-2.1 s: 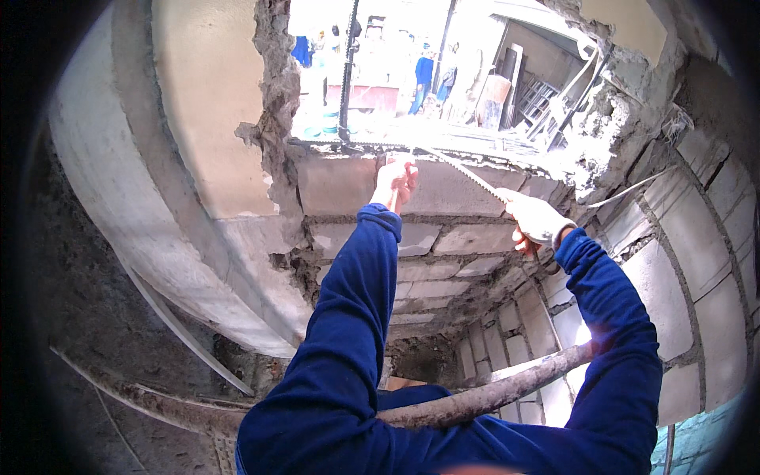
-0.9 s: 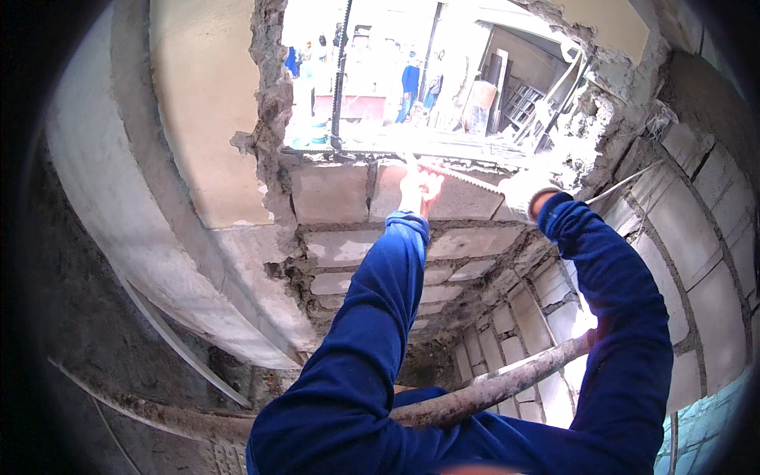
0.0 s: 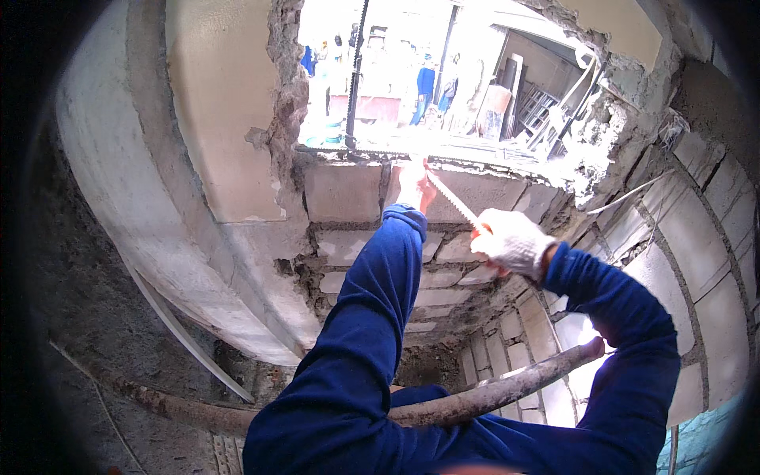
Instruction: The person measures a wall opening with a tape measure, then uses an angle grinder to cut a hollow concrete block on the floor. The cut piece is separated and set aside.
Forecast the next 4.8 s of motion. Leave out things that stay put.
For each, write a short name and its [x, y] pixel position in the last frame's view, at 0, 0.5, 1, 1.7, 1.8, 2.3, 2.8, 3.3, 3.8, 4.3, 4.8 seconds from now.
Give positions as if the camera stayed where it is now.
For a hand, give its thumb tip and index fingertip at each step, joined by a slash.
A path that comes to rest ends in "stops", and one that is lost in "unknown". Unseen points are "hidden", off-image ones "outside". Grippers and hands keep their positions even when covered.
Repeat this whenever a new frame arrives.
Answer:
rebar tying hook with looped handle: [469, 215] [496, 147] [491, 211] [457, 241] [452, 244] [456, 243] [474, 237] [451, 185] [428, 152] [448, 158] [659, 261]
left hand: [416, 155]/[423, 158] [413, 160]/[420, 162] [416, 165]/[416, 169] [403, 160]/[396, 133] [401, 164]/[397, 149] [394, 166]/[394, 152] [389, 162]/[388, 154] [390, 160]/[385, 151] [389, 160]/[381, 150] [388, 160]/[378, 153] [418, 156]/[415, 125]
right hand: [474, 245]/[480, 243] [513, 149]/[520, 143] [499, 225]/[504, 252] [445, 282]/[446, 285] [435, 283]/[436, 286] [435, 280]/[437, 284] [459, 267]/[462, 274] [455, 210]/[449, 204] [432, 184]/[430, 179] [447, 173]/[449, 166] [650, 332]/[655, 317]

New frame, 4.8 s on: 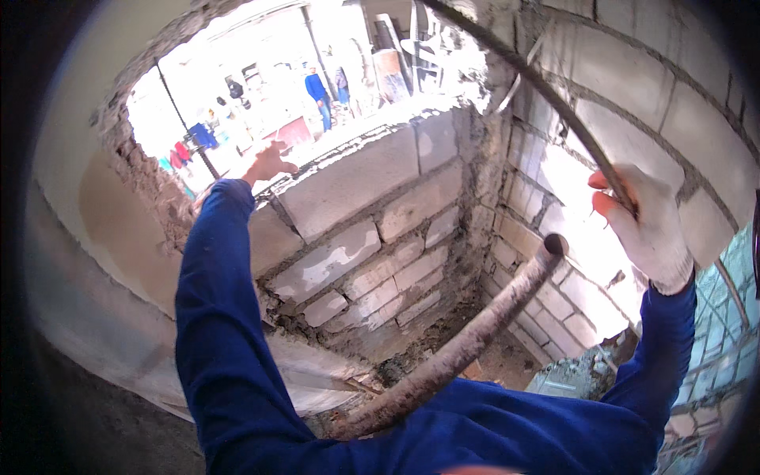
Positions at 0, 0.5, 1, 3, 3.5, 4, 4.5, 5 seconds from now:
rebar tying hook with looped handle: [564, 113] [644, 273] hidden [675, 312] stops
left hand: [298, 171]/[285, 145] [450, 205]/[450, 167] [601, 218]/[622, 225] unknown
right hand: [601, 199]/[600, 177] [646, 336]/[643, 334] [511, 447]/[510, 449] [652, 324]/[655, 329] outside [439, 473]/[434, 471] outside outside

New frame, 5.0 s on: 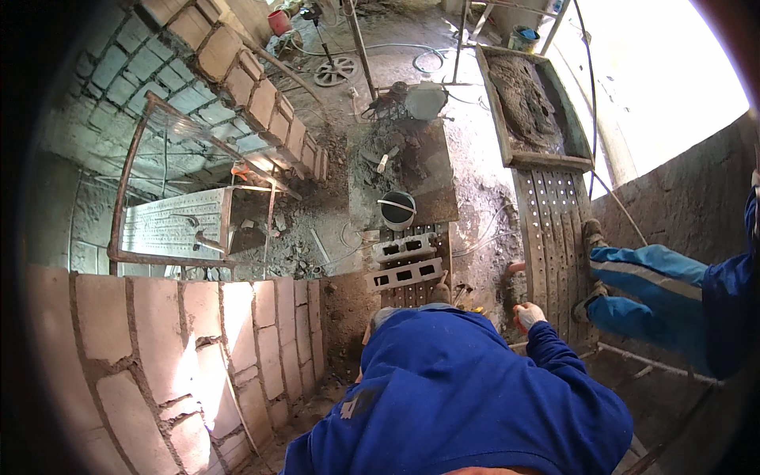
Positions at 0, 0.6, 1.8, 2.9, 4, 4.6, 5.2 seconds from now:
left hand: [379, 349]/[375, 351] [363, 325]/[366, 328] [349, 335]/[351, 339] [358, 337]/[361, 347] [332, 367]/[328, 365] [329, 358]/[329, 359] [184, 313]/[154, 307]
right hand: [515, 307]/[514, 310] [481, 271]/[482, 274] [459, 256]/[462, 260] [475, 270]/[474, 272] [444, 278]/[447, 278] [411, 281]/[418, 280] [400, 266]/[403, 269]

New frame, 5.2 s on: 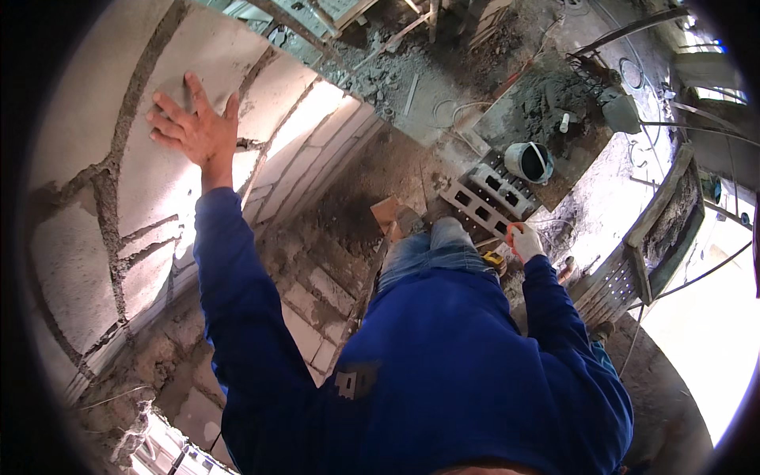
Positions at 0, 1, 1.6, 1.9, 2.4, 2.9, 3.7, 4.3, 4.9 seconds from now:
gray three-hole concrete block: [481, 211] [481, 211] [481, 211] [481, 211] [475, 213] [470, 216] [472, 210] [469, 211] [463, 206]
left hand: [240, 94]/[197, 67] [230, 99]/[172, 78] unknown
right hand: [510, 229]/[508, 230] [477, 206]/[484, 209] [470, 199]/[484, 201] [466, 198]/[480, 200] [508, 238]/[523, 248] [497, 248]/[501, 252] [486, 237]/[502, 242] [450, 204]/[457, 194] [447, 206]/[456, 191]

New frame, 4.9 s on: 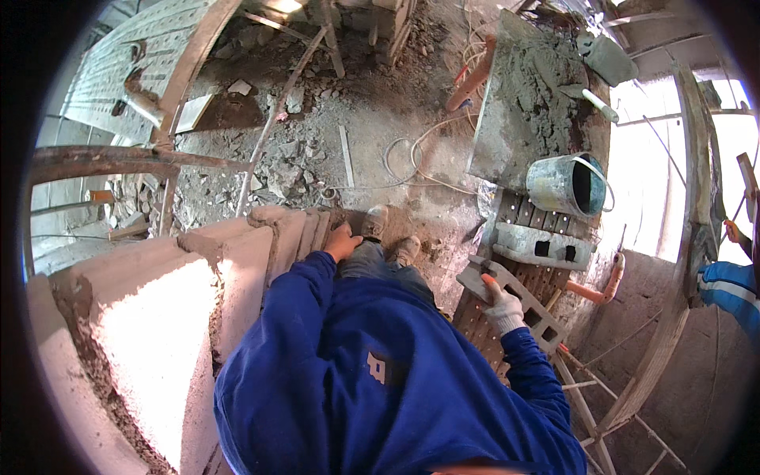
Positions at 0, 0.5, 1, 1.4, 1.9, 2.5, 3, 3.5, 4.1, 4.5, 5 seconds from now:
gray three-hole concrete block: [513, 304] [503, 286] [410, 110] [373, 101] [356, 104] [360, 103] [360, 103] hidden hidden hidden hidden
black angle grinder power cord with plug: hidden hidden hidden hidden hidden [546, 25] [546, 25] [546, 25] [547, 24] outside outside
left hand: [362, 238]/[350, 236] [408, 268]/[405, 246] [368, 120]/[357, 118] [382, 101]/[366, 101] [353, 98]/[336, 99] [331, 185]/[329, 183] [396, 89]/[394, 99] [521, 27]/[519, 19] [537, 15]/[541, 14] outside outside
right hand: [483, 308]/[486, 279] [516, 306]/[525, 277] [427, 155]/[454, 130] [409, 125]/[421, 126] [384, 115]/[390, 117] [372, 136]/[380, 140] [501, 53]/[503, 55] [527, 35]/[532, 38] [539, 31]/[543, 36] [553, 8]/[539, 12] outside

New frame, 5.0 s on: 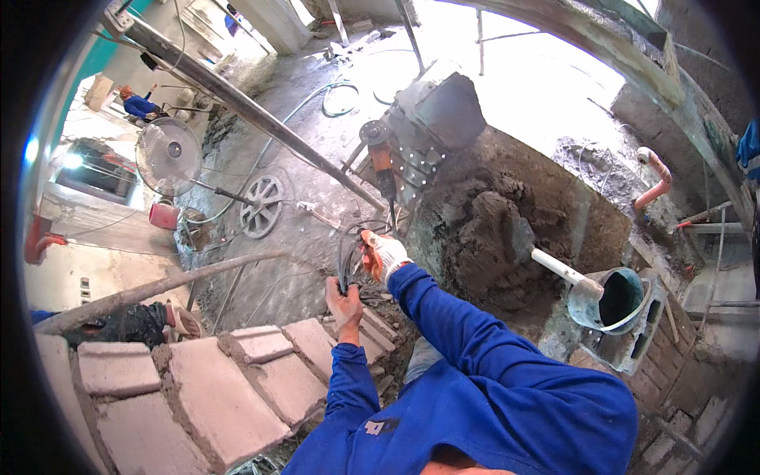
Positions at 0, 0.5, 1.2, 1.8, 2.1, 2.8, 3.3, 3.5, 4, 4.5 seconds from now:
black angle grinder power cord with plug: [350, 247] [315, 248] [325, 240] [353, 239] [310, 251] [336, 256] [312, 217] [364, 213] [263, 45] [235, 45]
left hand: [347, 286]/[341, 283] [307, 269]/[305, 253] [289, 239]/[292, 252] [313, 222]/[354, 236] [264, 203]/[275, 194] [298, 214]/[311, 215] [345, 250]/[357, 244] [369, 261]/[376, 257] [176, 92]/[172, 84] [134, 13]/[137, 9]
right hand: [362, 232]/[365, 235] [344, 218]/[349, 196] [367, 182]/[368, 176] [321, 233]/[284, 236] [322, 190]/[322, 213] [343, 240]/[343, 254] [331, 178]/[330, 201] [323, 147]/[328, 146] outside unknown

